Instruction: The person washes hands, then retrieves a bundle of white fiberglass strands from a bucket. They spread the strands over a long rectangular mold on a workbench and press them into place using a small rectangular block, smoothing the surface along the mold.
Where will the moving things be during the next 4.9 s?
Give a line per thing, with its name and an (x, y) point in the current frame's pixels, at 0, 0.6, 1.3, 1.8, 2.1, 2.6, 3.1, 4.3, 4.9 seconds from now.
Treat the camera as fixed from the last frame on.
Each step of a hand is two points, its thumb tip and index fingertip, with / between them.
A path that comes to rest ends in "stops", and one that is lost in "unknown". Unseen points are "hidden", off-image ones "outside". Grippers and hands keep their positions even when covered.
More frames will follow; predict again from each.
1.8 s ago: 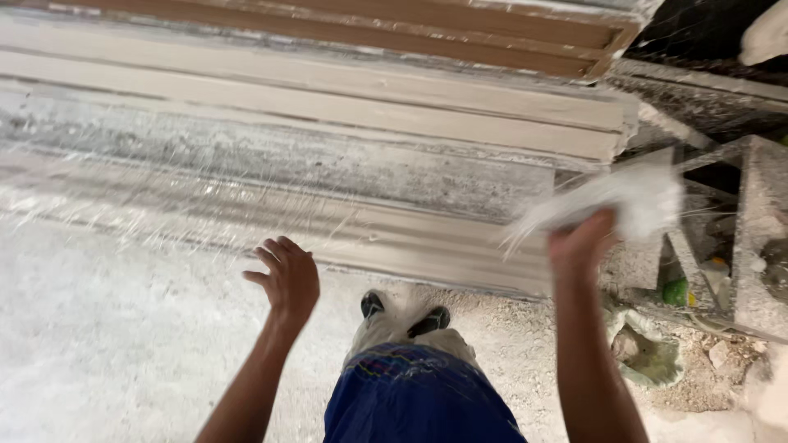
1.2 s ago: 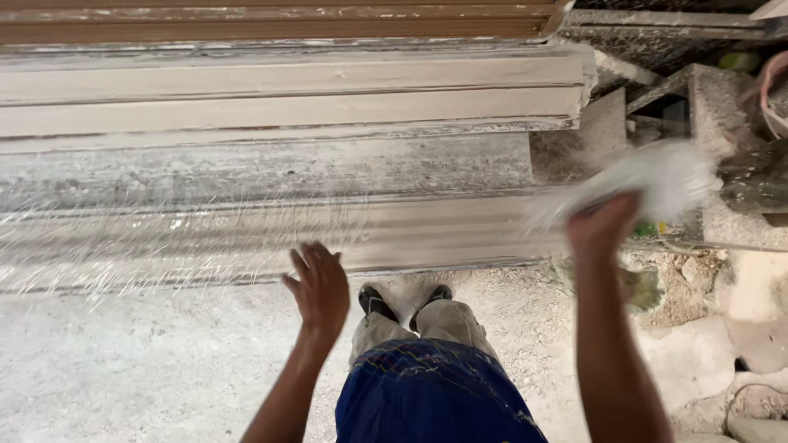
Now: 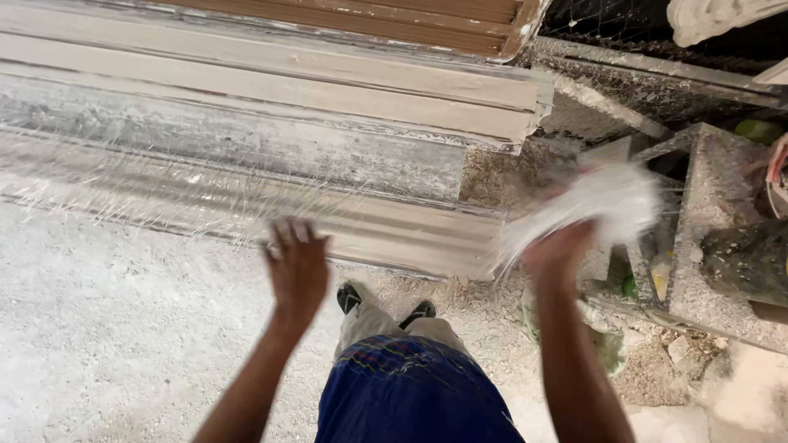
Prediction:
bundle of white fiberglass strands: (591, 209) (614, 215) (555, 246) (742, 256) (668, 257) (602, 275) outside (616, 266) (687, 184)
left hand: (326, 239)/(307, 232) (358, 248)/(344, 237) (440, 278)/(438, 256) (419, 252)/(396, 229) (477, 260)/(479, 266) (513, 261)/(509, 254) (448, 257)/(438, 254) (503, 251)/(501, 244) (352, 228)/(345, 237)
right hand: (578, 199)/(550, 183) (614, 218)/(590, 203) (587, 247)/(571, 226) (759, 250)/(726, 219) (701, 252)/(676, 225) (627, 264)/(614, 242) outside (616, 256)/(601, 239) (699, 165)/(682, 144)

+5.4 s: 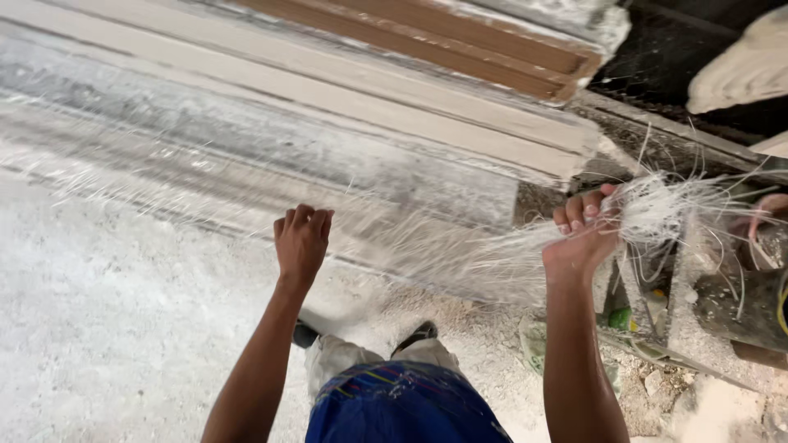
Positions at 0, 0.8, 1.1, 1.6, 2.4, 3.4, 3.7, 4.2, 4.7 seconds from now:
bundle of white fiberglass strands: (622, 215) (381, 111) (274, 87) (29, 40) outside outside outside outside outside
left hand: (330, 211)/(324, 216) (138, 171)/(144, 177) (88, 138)/(90, 147) outside outside outside outside outside outside
right hand: (618, 195)/(604, 194) (377, 93)/(373, 78) (279, 73)/(271, 59) (25, 19)/(23, 15) outside outside outside outside outside

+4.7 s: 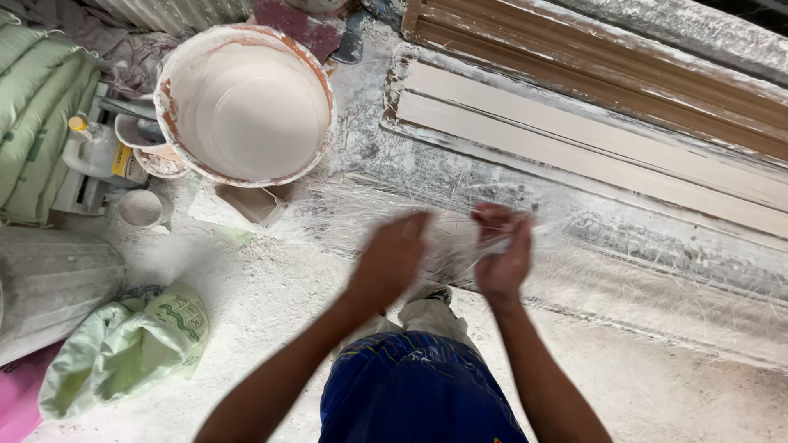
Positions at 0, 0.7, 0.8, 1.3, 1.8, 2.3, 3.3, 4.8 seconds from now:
small white rectangular plastic scoop: (251, 203) (251, 203) (251, 203) (251, 203) (118, 201) (239, 96) (273, 107) (352, 204)
left hand: (414, 247)/(420, 210) (421, 247)/(419, 230) (407, 245)/(399, 223) (259, 212)/(261, 220) (122, 231)/(125, 228) (218, 94)/(209, 79) (244, 119)/(247, 103) (326, 198)/(320, 182)
right hand: (532, 221)/(506, 228) (624, 225)/(597, 222) (500, 222)/(495, 220) (461, 218)/(453, 194) (479, 211)/(473, 198) (485, 218)/(479, 207) (533, 260)/(528, 249) (569, 386)/(563, 372)

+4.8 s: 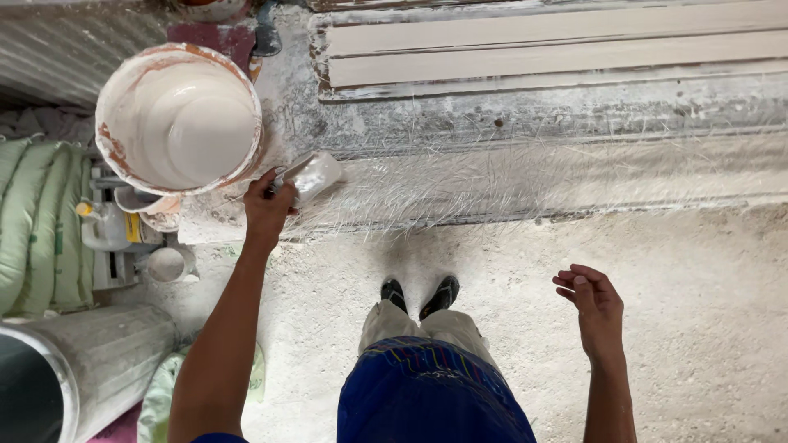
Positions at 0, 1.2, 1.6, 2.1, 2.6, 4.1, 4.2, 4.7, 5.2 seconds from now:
small white rectangular plastic scoop: (310, 177) (711, 133) outside outside outside outside outside (783, 157) (547, 170)
left hand: (290, 183)/(282, 172) (713, 123)/(698, 109) outside outside outside outside outside (787, 169)/(783, 153) (563, 175)/(549, 157)
right hand: (579, 278)/(571, 267) outside outside outside outside outside outside outside (670, 150)/(651, 150)

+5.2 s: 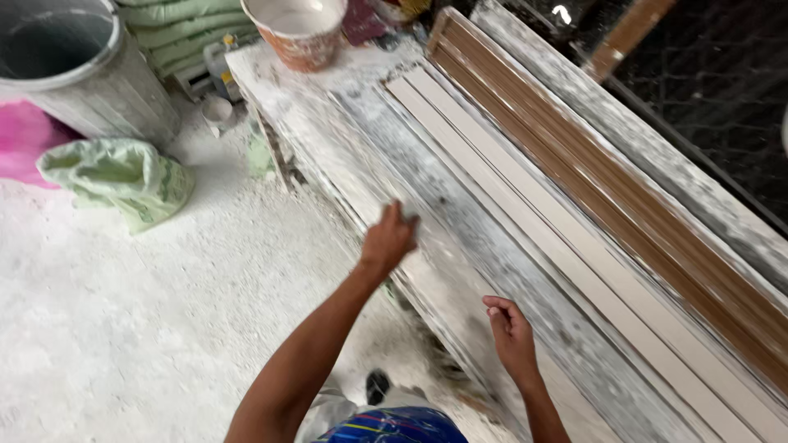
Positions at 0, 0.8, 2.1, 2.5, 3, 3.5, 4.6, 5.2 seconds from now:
small white rectangular plastic scoop: (406, 218) (290, 6) (299, 32) (289, 94) (287, 97) (297, 96) (458, 285) outside
left hand: (415, 240)/(416, 212) (297, 1)/outside (270, 18)/(284, 23) (267, 78)/(274, 81) (272, 82)/(279, 82) (287, 84)/(292, 80) (454, 275)/(461, 259) outside
right hand: (495, 310)/(487, 300) (390, 204)/(393, 205) (392, 237)/(391, 235) (403, 282)/(402, 279) (367, 281)/(369, 277) (354, 296)/(358, 293) outside outside

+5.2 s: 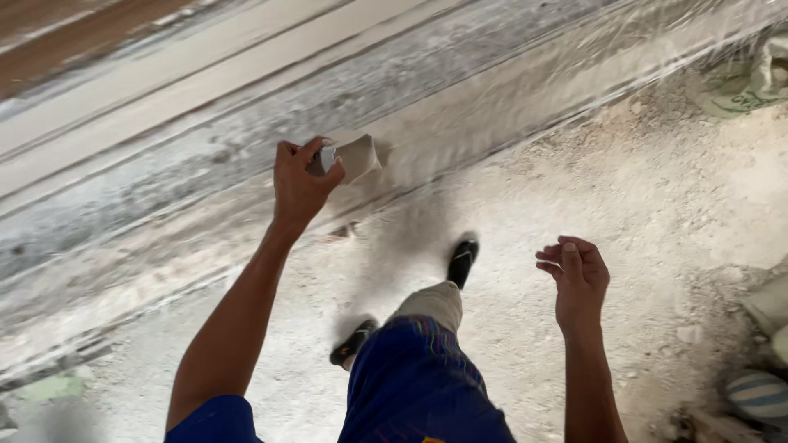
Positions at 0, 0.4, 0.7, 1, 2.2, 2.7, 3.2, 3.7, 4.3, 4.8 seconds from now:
small white rectangular plastic scoop: (350, 159) (517, 75) (611, 48) outside outside (683, 15) (552, 80) (383, 163) (103, 285) outside
left hand: (339, 162)/(324, 142) (512, 86)/(497, 63) (610, 56)/(593, 29) outside outside (705, 20)/(688, 6) (572, 78)/(540, 71) (409, 168)/(381, 150) (119, 284)/(79, 276) outside
right hand: (568, 245)/(559, 240) (690, 144)/(675, 140) (705, 99)/(688, 98) (768, 57)/(749, 58) outside outside (725, 15)/(725, 5) (535, 103)/(529, 96) (242, 180)/(234, 181) (15, 287)/(7, 277)

